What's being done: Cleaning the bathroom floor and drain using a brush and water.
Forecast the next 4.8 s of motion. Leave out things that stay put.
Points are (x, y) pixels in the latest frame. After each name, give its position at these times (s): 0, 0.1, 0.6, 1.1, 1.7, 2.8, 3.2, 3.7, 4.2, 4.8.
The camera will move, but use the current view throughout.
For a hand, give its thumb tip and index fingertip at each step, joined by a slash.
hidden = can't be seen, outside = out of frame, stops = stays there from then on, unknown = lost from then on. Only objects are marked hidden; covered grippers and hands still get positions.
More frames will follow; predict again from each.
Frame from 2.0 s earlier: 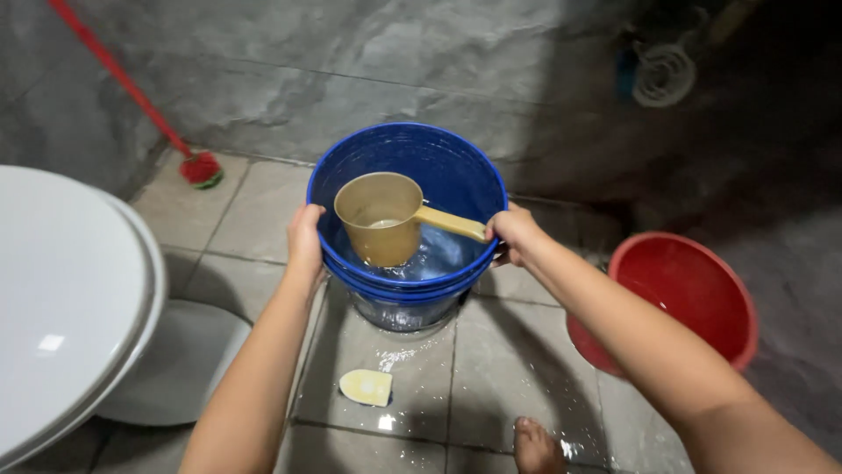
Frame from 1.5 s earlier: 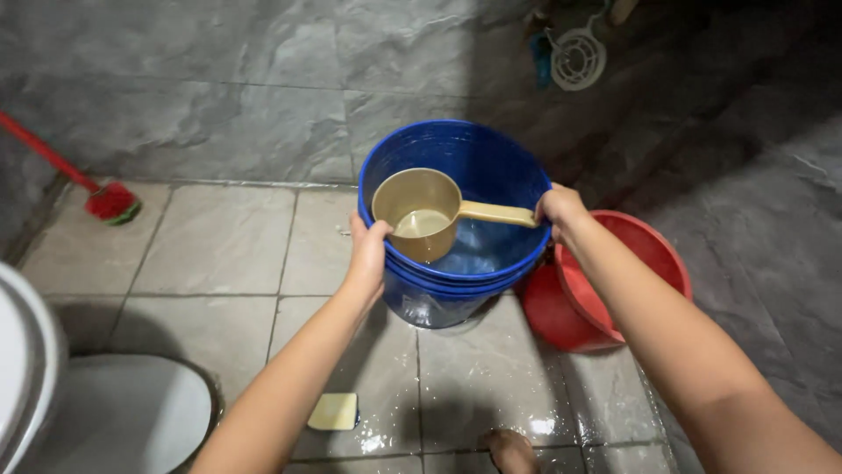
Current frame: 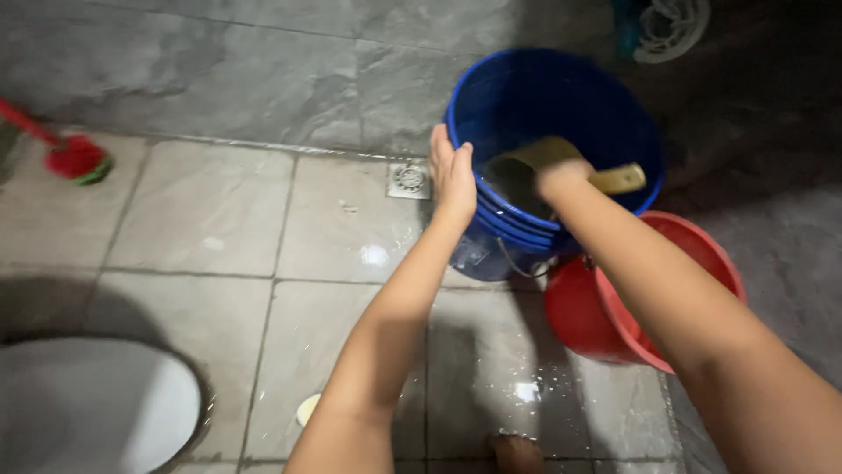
large blue bucket: (550, 161) (530, 153) stops
yellow plastic water dipper: (533, 174) (520, 180) (507, 126) (507, 62) (350, 182) (362, 259) (243, 275) (318, 198) (320, 199) outside
left hand: (465, 144)/(439, 125) (454, 143)/(440, 124) (373, 155)/(365, 142) (349, 140)/(345, 133) (280, 220)/(278, 211) (250, 284)/(249, 270) (195, 300)/(180, 295) (228, 264)/(218, 243) (235, 243)/(218, 223) outside
right hand: (544, 170)/(546, 160) (530, 197)/(514, 175) (528, 117)/(528, 141) (526, 89)/(527, 115) (409, 206)/(416, 204) (378, 255)/(388, 240) (269, 259)/(269, 239) (344, 221)/(359, 210) (334, 230)/(337, 232) outside

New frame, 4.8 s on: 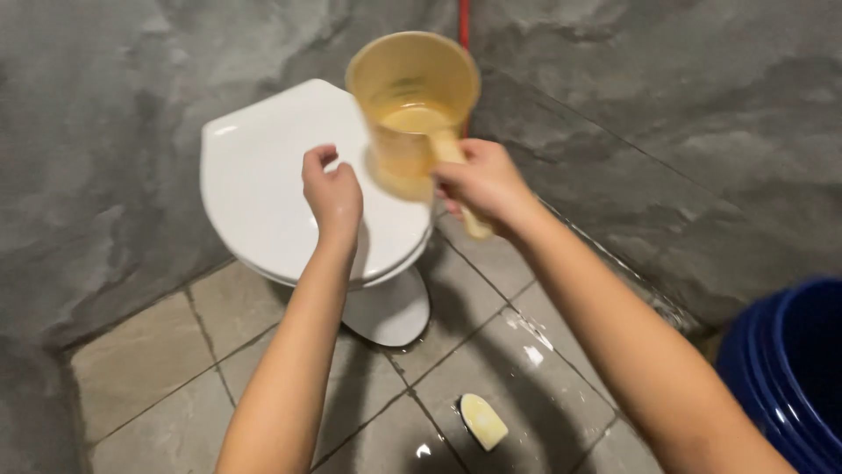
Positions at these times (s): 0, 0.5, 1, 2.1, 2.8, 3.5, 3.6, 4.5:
yellow plastic water dipper: (413, 112) (308, 122) stops
blue and white scrub brush: (483, 421) (483, 421) (483, 421) (532, 271) (595, 113) outside outside hidden
left hand: (342, 167)/(332, 148) (373, 222)/(369, 217) (488, 266)/(487, 257) (491, 261)/(488, 249) (569, 5)/(596, 15) unknown
right hand: (435, 174)/(436, 171) (426, 154)/(416, 175) (480, 380)/(496, 349) (522, 286)/(546, 270) (686, 23)/(613, 27) unknown

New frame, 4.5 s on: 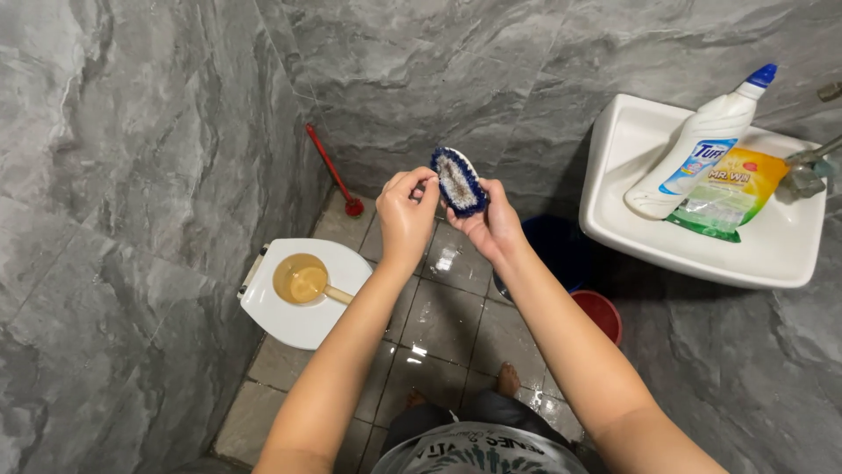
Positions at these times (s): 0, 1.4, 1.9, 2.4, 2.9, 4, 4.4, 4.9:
blue and white scrub brush: (458, 182) (475, 108) (490, 132) (432, 127) (330, 200) outside outside outside
left hand: (433, 179)/(432, 175) (461, 125)/(458, 124) (441, 129)/(445, 129) (434, 148)/(430, 140) (335, 217)/(329, 210) outside outside outside
right hand: (480, 179)/(456, 180) (487, 107)/(473, 105) (500, 124)/(492, 125) (444, 124)/(425, 124) (345, 180)/(326, 185) (148, 442)/(152, 429) outside outside

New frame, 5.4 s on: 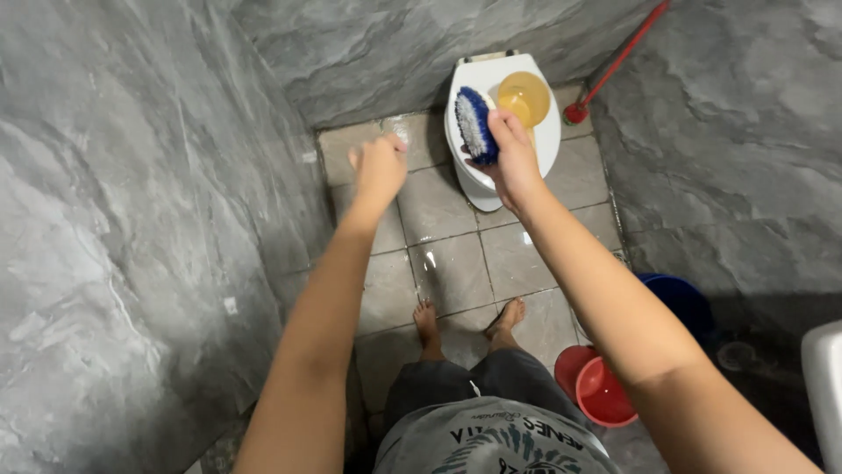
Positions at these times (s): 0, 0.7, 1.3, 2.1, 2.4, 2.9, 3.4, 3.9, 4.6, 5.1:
blue and white scrub brush: (476, 125) (693, 265) (789, 406) outside outside (828, 423) (708, 262) (595, 206) (562, 173) (585, 166)
yellow and green detergent pouch: outside outside outside outside outside outside (788, 279) (653, 169) (599, 137) (607, 144)
left hand: (397, 156)/(404, 149) (680, 241)/(688, 242) (795, 387)/(796, 391) (830, 465)/(818, 469) (838, 464)/(827, 470) (830, 404)/(832, 409) (701, 246)/(704, 249) (585, 194)/(587, 194) (550, 163)/(554, 163) (570, 156)/(583, 154)
right hand: (495, 114)/(482, 111) (730, 272)/(698, 253) (797, 431)/(791, 424) outside outside outside outside (704, 177)/(704, 181) (632, 135)/(638, 137) (646, 151)/(640, 152)

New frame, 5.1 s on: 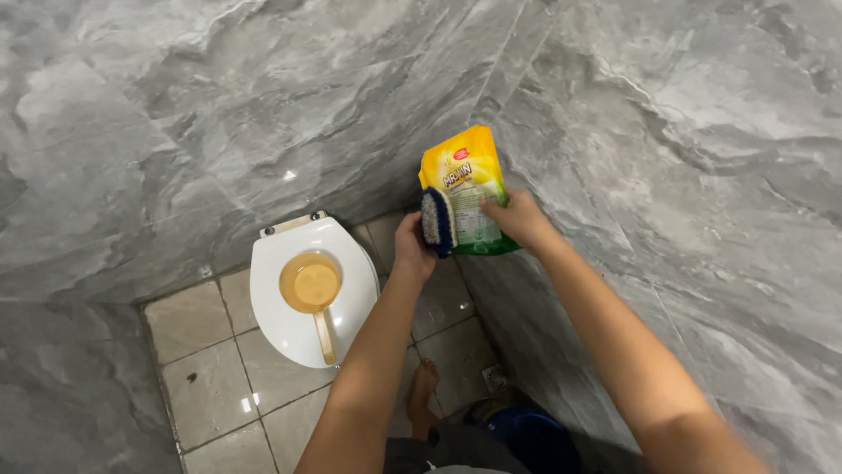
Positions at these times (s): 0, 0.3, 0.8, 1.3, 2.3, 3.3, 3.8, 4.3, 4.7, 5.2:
blue and white scrub brush: (437, 221) (454, 218) (424, 224) (436, 227) (500, 235) (485, 240) (488, 249) (509, 281) (587, 353) outside
yellow and green detergent pouch: (468, 190) (493, 198) (534, 174) (518, 173) (536, 178) (628, 199) (622, 272) (654, 341) outside outside
left hand: (417, 213)/(433, 208) (437, 210)/(450, 207) (406, 216)/(417, 214) (420, 218)/(433, 216) (493, 218)/(515, 229) (476, 224)/(493, 230) (484, 236)/(502, 242) (502, 267)/(522, 274) (585, 336)/(603, 348) outside
right hand: (482, 202)/(487, 200) (483, 268)/(483, 245) (517, 217)/(532, 215) (512, 208)/(534, 199) (529, 229)/(534, 227) (590, 250)/(607, 241) (582, 303)/(589, 300) (629, 355)/(609, 331) outside/(694, 430) outside

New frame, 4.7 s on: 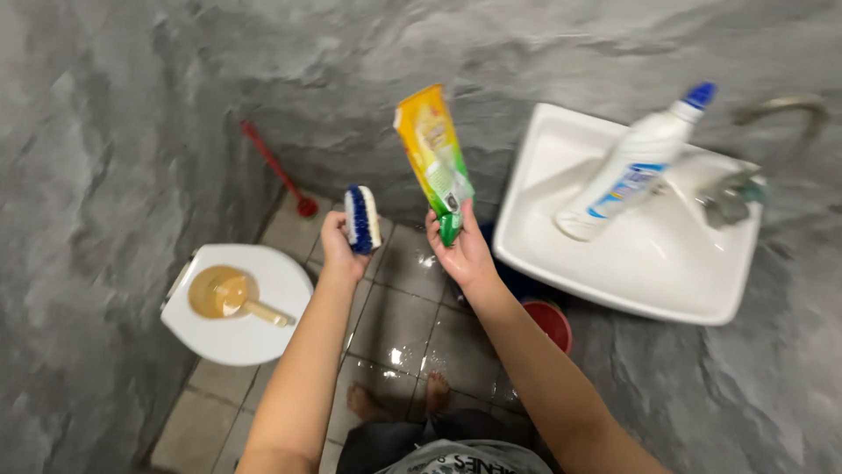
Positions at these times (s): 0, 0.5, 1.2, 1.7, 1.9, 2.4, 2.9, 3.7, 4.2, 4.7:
yellow plastic water dipper: (222, 292) (222, 292) (222, 292) (222, 292) (222, 292) (222, 292) (228, 320) (354, 209) (377, 183) (238, 252)
blue and white scrub brush: (362, 220) (504, 213) (472, 218) (388, 236) (329, 251) (212, 339) (204, 345) (322, 267) (327, 254) (231, 308)
yellow and green detergent pouch: (435, 158) (621, 193) (590, 210) (614, 229) (614, 229) hidden hidden hidden hidden hidden
left hand: (346, 213)/(368, 208) (492, 200)/(514, 203) (460, 205)/(476, 208) (369, 228)/(382, 217) (309, 246)/(318, 231) (188, 346)/(199, 329) (179, 353)/(191, 335) (305, 267)/(313, 266) (308, 257)/(316, 253) (212, 319)/(221, 309)
right hand: (471, 198)/(439, 194) (588, 230)/(580, 224) (535, 238)/(547, 218) (427, 219)/(421, 216) (366, 232)/(364, 230) (258, 313)/(263, 312) (274, 352)/(286, 327) (384, 256)/(391, 247) (399, 228)/(410, 219) (285, 275)/(295, 275)

